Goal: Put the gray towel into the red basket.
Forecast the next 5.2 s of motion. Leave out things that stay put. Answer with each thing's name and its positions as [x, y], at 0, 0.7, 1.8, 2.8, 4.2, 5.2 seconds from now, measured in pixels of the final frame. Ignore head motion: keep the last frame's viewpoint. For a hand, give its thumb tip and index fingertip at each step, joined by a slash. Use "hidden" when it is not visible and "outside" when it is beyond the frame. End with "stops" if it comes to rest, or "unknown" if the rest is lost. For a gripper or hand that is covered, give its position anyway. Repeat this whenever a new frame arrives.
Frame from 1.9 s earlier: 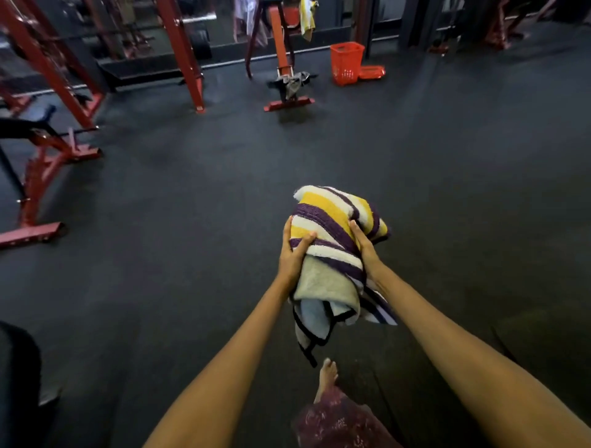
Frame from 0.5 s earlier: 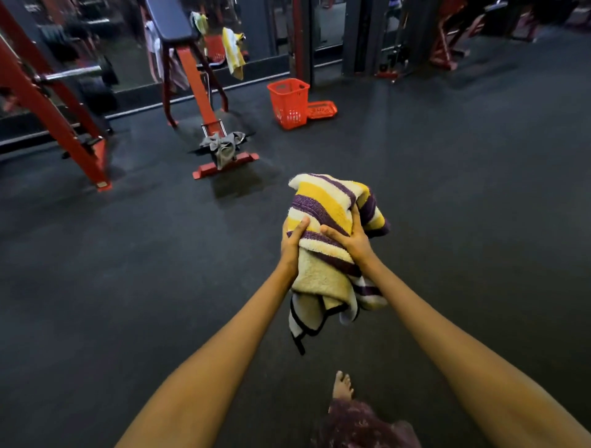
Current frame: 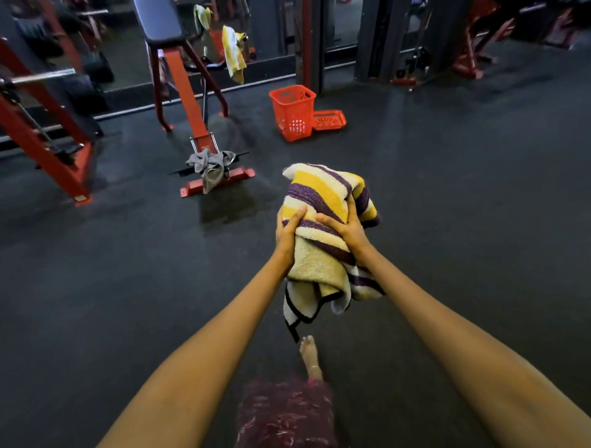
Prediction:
striped and gray towel bundle: [323, 236] [340, 113] [319, 55] [294, 42] [290, 91] [290, 91]
left hand: [307, 207]/[296, 204] [332, 85]/[323, 93] [311, 36]/[306, 41] [289, 25]/[283, 30] [288, 71]/[283, 76] outside
right hand: [313, 217]/[343, 188] [337, 87]/[352, 86] [316, 36]/[320, 35] [292, 25]/[294, 28] [293, 67]/[295, 70] outside

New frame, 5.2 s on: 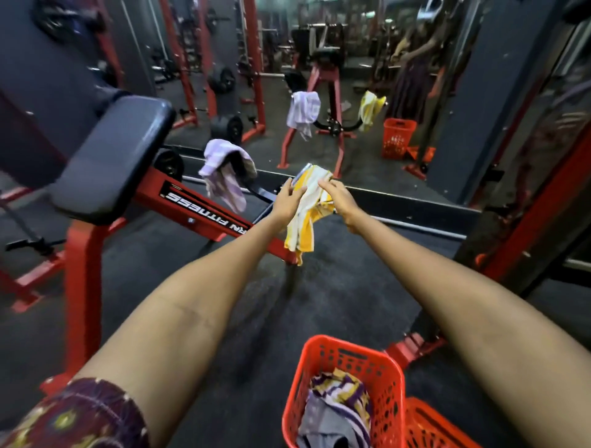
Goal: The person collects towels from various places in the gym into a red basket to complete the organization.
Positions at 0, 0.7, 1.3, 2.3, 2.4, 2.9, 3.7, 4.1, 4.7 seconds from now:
left hand: [306, 188]/[290, 181] [120, 242]/[97, 239] unknown
right hand: [314, 178]/[321, 184] [144, 228]/[155, 231] unknown

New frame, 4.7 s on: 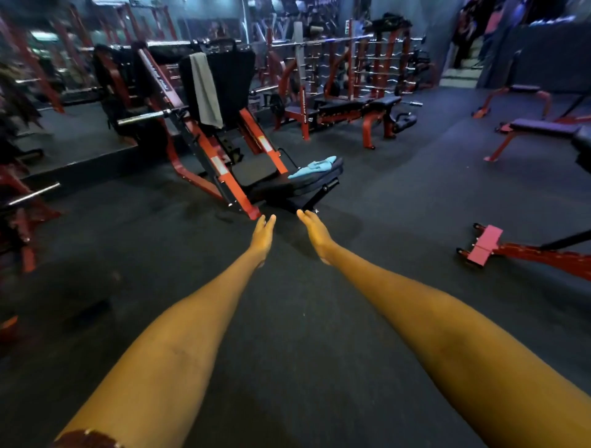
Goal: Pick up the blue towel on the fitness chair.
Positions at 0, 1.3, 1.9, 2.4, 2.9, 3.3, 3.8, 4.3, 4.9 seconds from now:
light blue towel: [316, 167] [316, 167] [316, 167] [316, 167] [314, 164] [314, 163] [312, 159] [309, 150] [297, 133]
left hand: [274, 215]/[264, 214] [305, 137]/[304, 141] [309, 142]/[308, 147] [314, 156]/[312, 162] [313, 168]/[311, 173] [310, 164]/[310, 168] [308, 155]/[314, 160] [306, 144]/[306, 140] [290, 118]/[291, 116]
right hand: [297, 210]/[305, 209] [314, 129]/[314, 135] [318, 135]/[317, 141] [316, 153]/[318, 157] [316, 165]/[317, 163] [316, 166]/[317, 163] [312, 158]/[313, 159] [306, 137]/[309, 137] [291, 118]/[291, 121]

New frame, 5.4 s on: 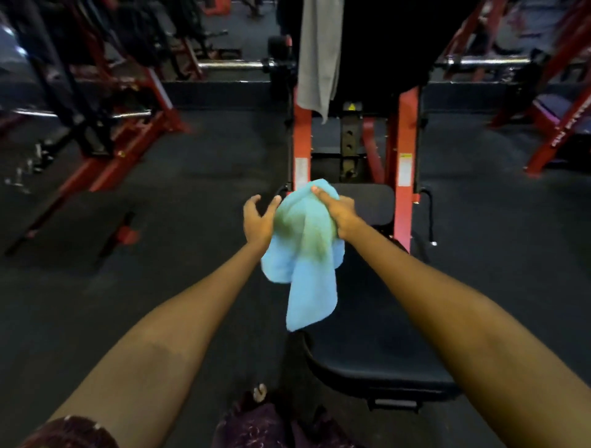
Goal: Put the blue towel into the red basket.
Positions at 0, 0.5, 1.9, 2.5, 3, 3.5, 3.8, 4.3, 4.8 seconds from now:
light blue towel: [306, 248] [231, 215] [246, 85] [287, 43] [293, 28] [290, 34] [284, 38] [286, 58] [268, 82]
plain gray towel: [319, 55] [319, 55] [319, 55] [319, 55] [335, 32] [333, 41] [328, 48] [322, 60] [305, 71]
left hand: [277, 200]/[264, 199] [196, 153]/[202, 163] [227, 23]/[231, 36] outside outside outside outside outside/[278, 4] outside/[274, 21]
right hand: [309, 188]/[316, 200] [220, 128]/[229, 152] [242, 21]/[244, 33] outside outside outside outside [291, 5]/[296, 8] [265, 35]/[275, 34]

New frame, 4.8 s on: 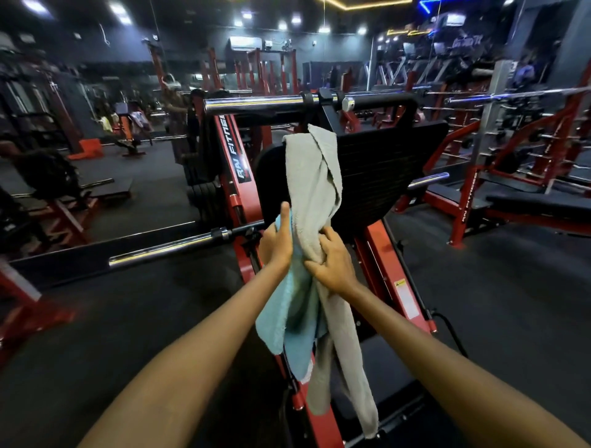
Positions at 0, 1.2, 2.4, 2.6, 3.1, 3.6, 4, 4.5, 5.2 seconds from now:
light blue towel: [290, 305] [250, 267] [195, 321] [192, 335] [135, 392] outside hidden hidden hidden
plain gray towel: [325, 263] [274, 244] [198, 290] [208, 306] [156, 353] outside outside hidden hidden
left hand: [288, 205]/[296, 230] [256, 195]/[252, 199] [182, 229]/[201, 226] [185, 232]/[202, 243] [96, 306]/[109, 309] outside unknown
right hand: [302, 261]/[305, 249] [310, 214]/[319, 228] [184, 223]/[208, 217] [190, 229]/[206, 232] [157, 301]/[152, 324] outside unknown

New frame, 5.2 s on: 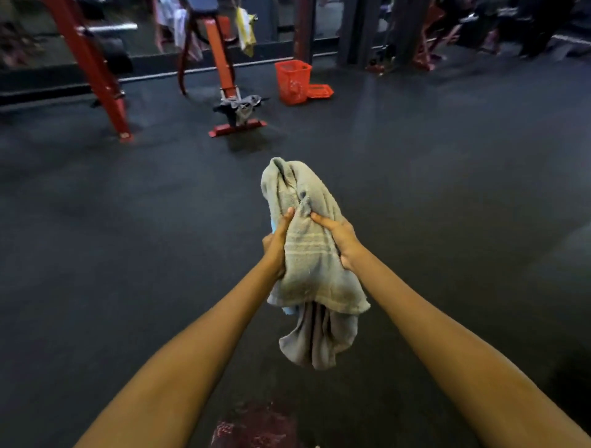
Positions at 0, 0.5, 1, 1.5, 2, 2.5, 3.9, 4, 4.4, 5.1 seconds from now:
light blue towel: [287, 309] [274, 205] [296, 137] [312, 98] [317, 68] [323, 51] [299, 12] [298, 11] [292, 11] [287, 23]
plain gray towel: [312, 261] [292, 177] [309, 119] [321, 83] [325, 57] [328, 41] [308, 16] [308, 16] [301, 16] [293, 23]
left hand: [297, 208]/[295, 228] [278, 136]/[278, 154] [301, 82]/[301, 101] [312, 52]/[307, 71] [319, 30]/[317, 49] [317, 25]/[323, 32] [304, 13]/[301, 14] [303, 12]/[299, 13] [297, 13]/[295, 14] [293, 21]/[289, 25]
right hand: [309, 214]/[314, 213] [289, 141]/[294, 149] [310, 93]/[312, 99] [320, 56]/[322, 68] [325, 35]/[326, 51] [327, 33]/[329, 31] [308, 12]/[308, 9] [306, 10]/[307, 8] [300, 11]/[300, 9] [294, 22]/[295, 22]

